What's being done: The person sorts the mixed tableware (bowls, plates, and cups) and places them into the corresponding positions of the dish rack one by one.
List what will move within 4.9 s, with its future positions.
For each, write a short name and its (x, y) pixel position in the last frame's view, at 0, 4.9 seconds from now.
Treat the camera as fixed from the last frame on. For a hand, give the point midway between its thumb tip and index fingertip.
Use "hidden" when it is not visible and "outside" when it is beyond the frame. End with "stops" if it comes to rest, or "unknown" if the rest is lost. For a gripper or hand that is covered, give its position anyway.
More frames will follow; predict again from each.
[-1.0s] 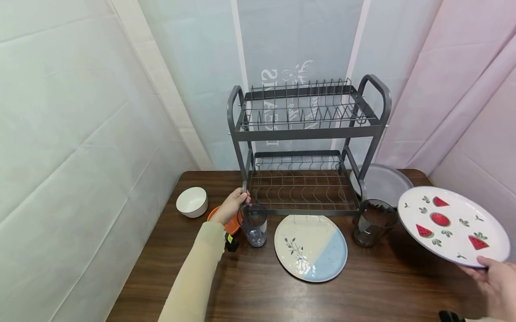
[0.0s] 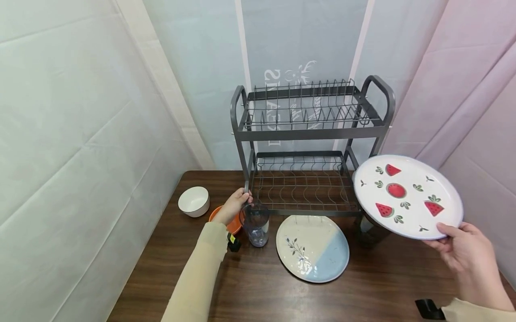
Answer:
white plate with watermelon pattern: (407, 197) (389, 57)
right hand: (448, 222) (439, 59)

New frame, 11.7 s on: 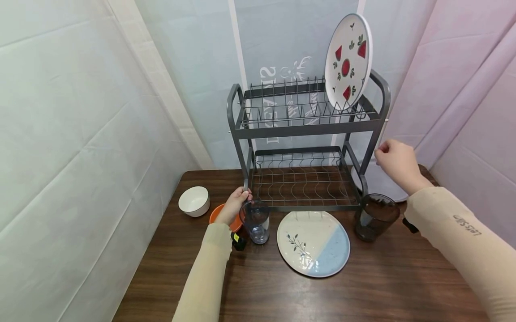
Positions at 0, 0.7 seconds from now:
right hand: (387, 151) (386, 179)

